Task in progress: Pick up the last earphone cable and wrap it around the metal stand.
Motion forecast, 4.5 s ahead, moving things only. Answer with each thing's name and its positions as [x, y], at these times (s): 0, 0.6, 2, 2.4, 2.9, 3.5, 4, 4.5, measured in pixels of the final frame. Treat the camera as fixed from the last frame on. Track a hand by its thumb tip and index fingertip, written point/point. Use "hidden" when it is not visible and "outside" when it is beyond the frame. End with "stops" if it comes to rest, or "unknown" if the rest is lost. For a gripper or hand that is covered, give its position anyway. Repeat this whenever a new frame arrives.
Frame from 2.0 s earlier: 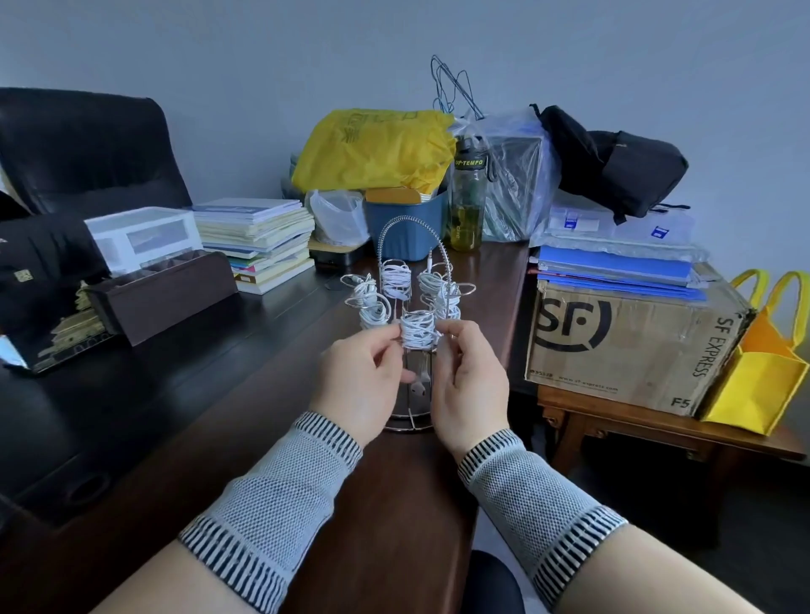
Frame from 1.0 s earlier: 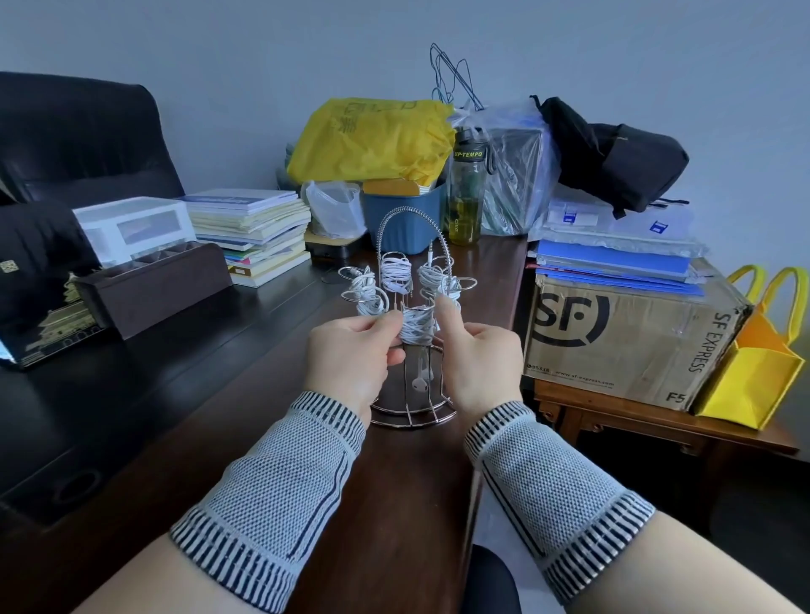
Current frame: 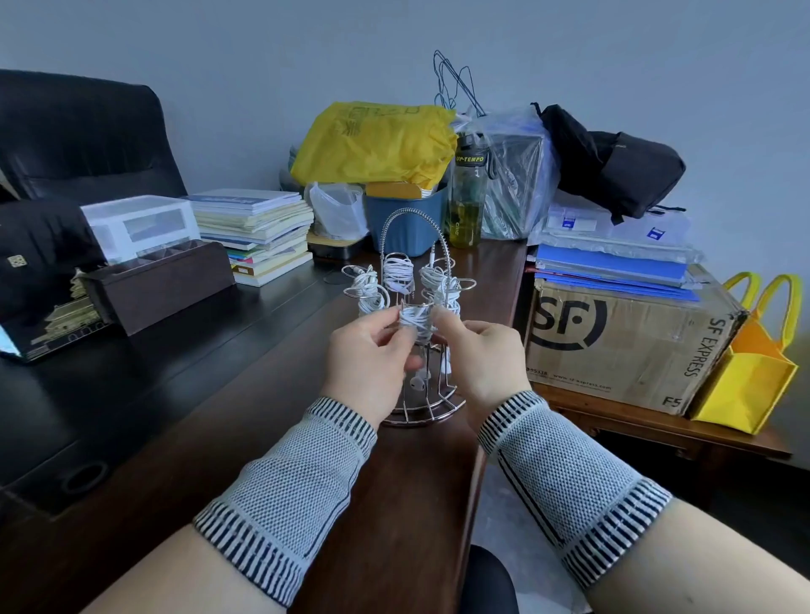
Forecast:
left hand: [415, 320]/[418, 298] [411, 312]/[407, 307] [399, 311]/[404, 309] [406, 310]/[408, 308] [406, 322]/[406, 313] [409, 324]/[406, 313] [404, 327]/[402, 307] [401, 332]/[398, 306]
right hand: [435, 306]/[440, 354] [458, 324]/[459, 339] [469, 350]/[477, 360] [470, 298]/[481, 306] [455, 364]/[448, 371] [353, 246]/[380, 252] [537, 333]/[577, 356] [395, 329]/[409, 353]

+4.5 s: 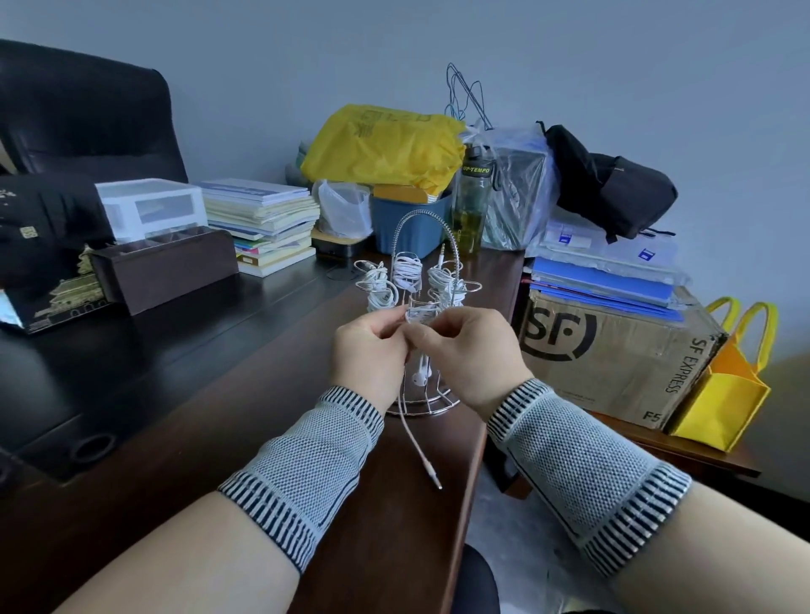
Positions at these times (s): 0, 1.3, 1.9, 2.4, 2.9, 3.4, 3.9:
white earphone cable: [421, 320] [430, 325] [431, 324] [417, 338] [427, 323] stops
left hand: [409, 327]/[407, 303] [419, 320]/[410, 305] [422, 318]/[421, 316] [403, 341]/[412, 351] [410, 303]/[419, 314] [398, 308]/[415, 326] [409, 316]/[418, 295]
right hand: [406, 323]/[418, 347] [465, 326]/[472, 343] [443, 259]/[456, 270] [396, 312]/[400, 320] [451, 336]/[440, 333] [449, 328]/[436, 303] [456, 332]/[436, 312]

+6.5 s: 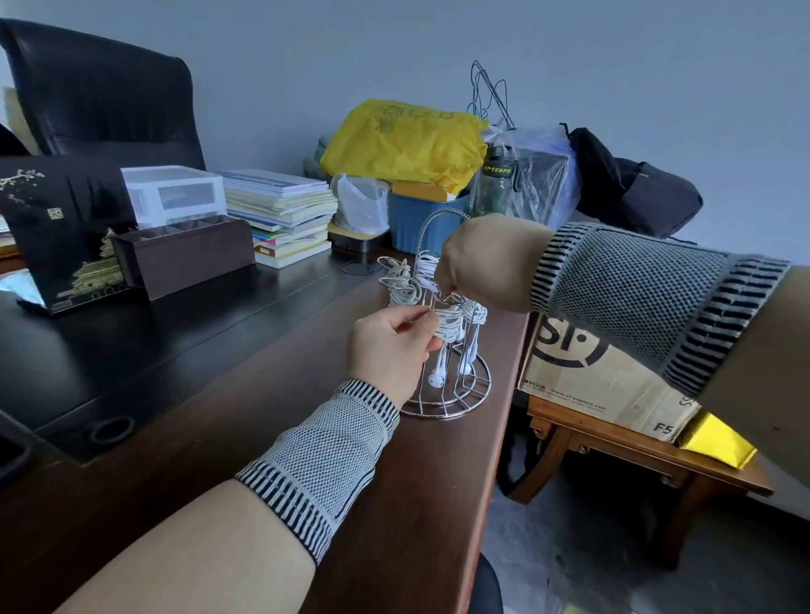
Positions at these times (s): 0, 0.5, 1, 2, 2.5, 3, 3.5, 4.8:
left hand: [433, 313]/[433, 308] [433, 312]/[436, 311] [433, 314]/[441, 311] [433, 315]/[434, 306] [454, 304]/[445, 316] [450, 307]/[445, 315] [431, 307]/[438, 312] [430, 316]/[438, 315]

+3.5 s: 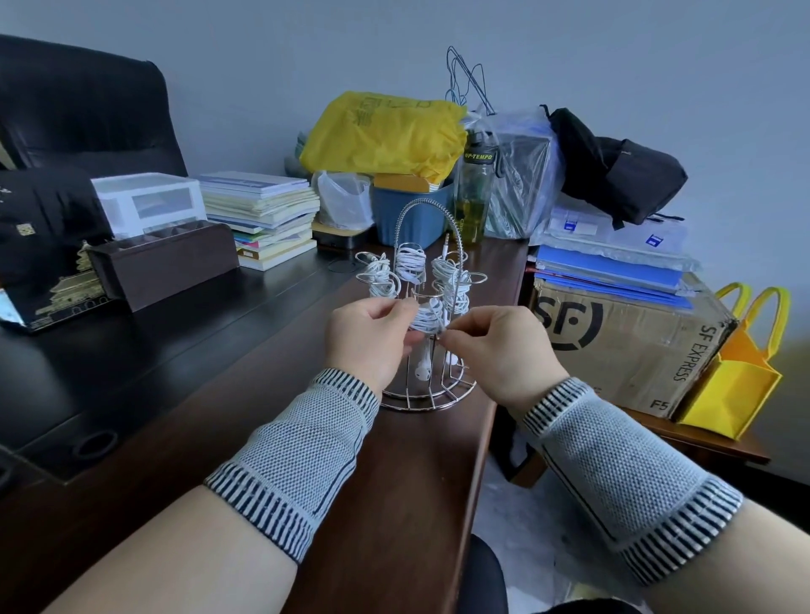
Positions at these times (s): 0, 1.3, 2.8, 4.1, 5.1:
left hand: [412, 300]/[418, 304] [411, 308]/[419, 307] [414, 321]/[410, 306] [416, 331]/[412, 321] [420, 328]/[419, 334]
right hand: [440, 330]/[443, 344] [438, 301]/[439, 310] [431, 303]/[431, 323] [424, 301]/[436, 322] [427, 323]/[425, 321]

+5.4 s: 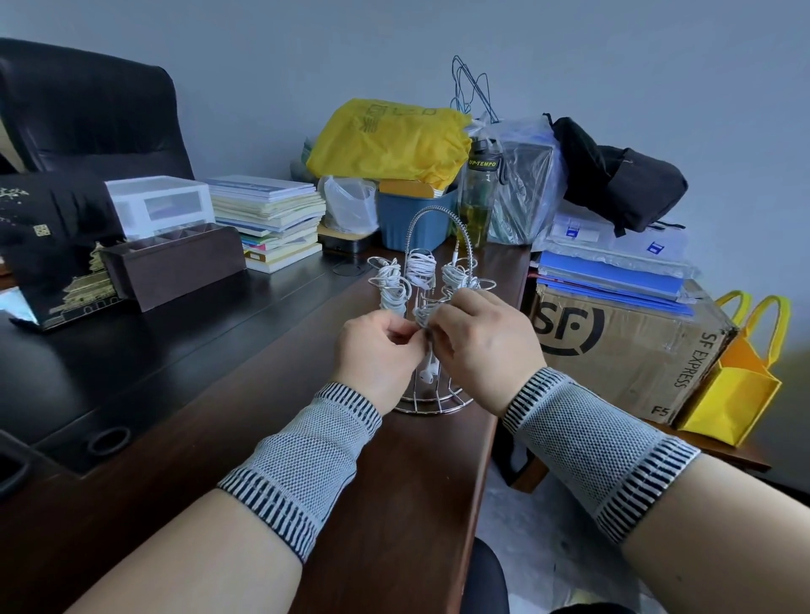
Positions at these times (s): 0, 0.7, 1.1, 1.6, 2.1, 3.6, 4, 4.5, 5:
chrome wire stand with arched handle: [433, 318] [433, 318] [433, 318] [430, 320] [431, 319] [430, 316] [436, 315] [435, 315] [457, 319]
white earphone cable: [428, 318] [425, 317] [430, 320] [431, 322] [433, 317] [433, 300] [450, 298] [468, 289] [497, 284]
left hand: [427, 334]/[424, 337] [421, 332]/[424, 333] [418, 348]/[414, 351] [423, 338]/[411, 351] [423, 282]/[415, 329] [408, 286]/[418, 313] [418, 297]/[427, 308] [406, 272]/[406, 322] [449, 286]/[446, 324]
right hand: [435, 321]/[444, 330] [432, 320]/[437, 331] [450, 322]/[449, 325] [468, 289]/[462, 344] [451, 281]/[440, 340] [468, 281]/[469, 337] [468, 278]/[461, 315] [445, 288]/[428, 328] [467, 289]/[454, 325]

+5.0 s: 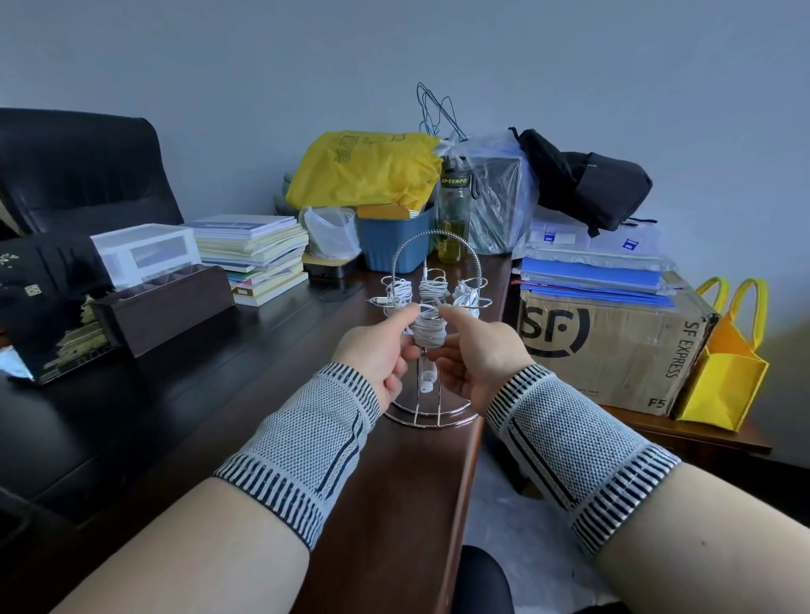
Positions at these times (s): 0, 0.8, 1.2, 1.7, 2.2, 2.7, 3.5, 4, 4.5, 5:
chrome wire stand with arched handle: [432, 335] [417, 336] [414, 337] [417, 336] [420, 337] [415, 335] [402, 333] [415, 307] [397, 276] [391, 265]
left hand: [420, 305]/[422, 341] [427, 318]/[439, 337] [356, 318]/[373, 344] [385, 298]/[389, 329] [352, 287]/[369, 324] [367, 286]/[374, 312] [386, 396]/[365, 380] [391, 368]/[377, 361] [385, 321]/[369, 310] [376, 308]/[363, 298]
right hand: [437, 306]/[430, 341] [453, 297]/[452, 320] [442, 318]/[427, 350] [417, 303]/[417, 355] [503, 285]/[492, 299] [441, 264]/[448, 288] [432, 378]/[447, 385] [429, 368]/[450, 365] [419, 320]/[424, 311] [414, 306]/[417, 296]

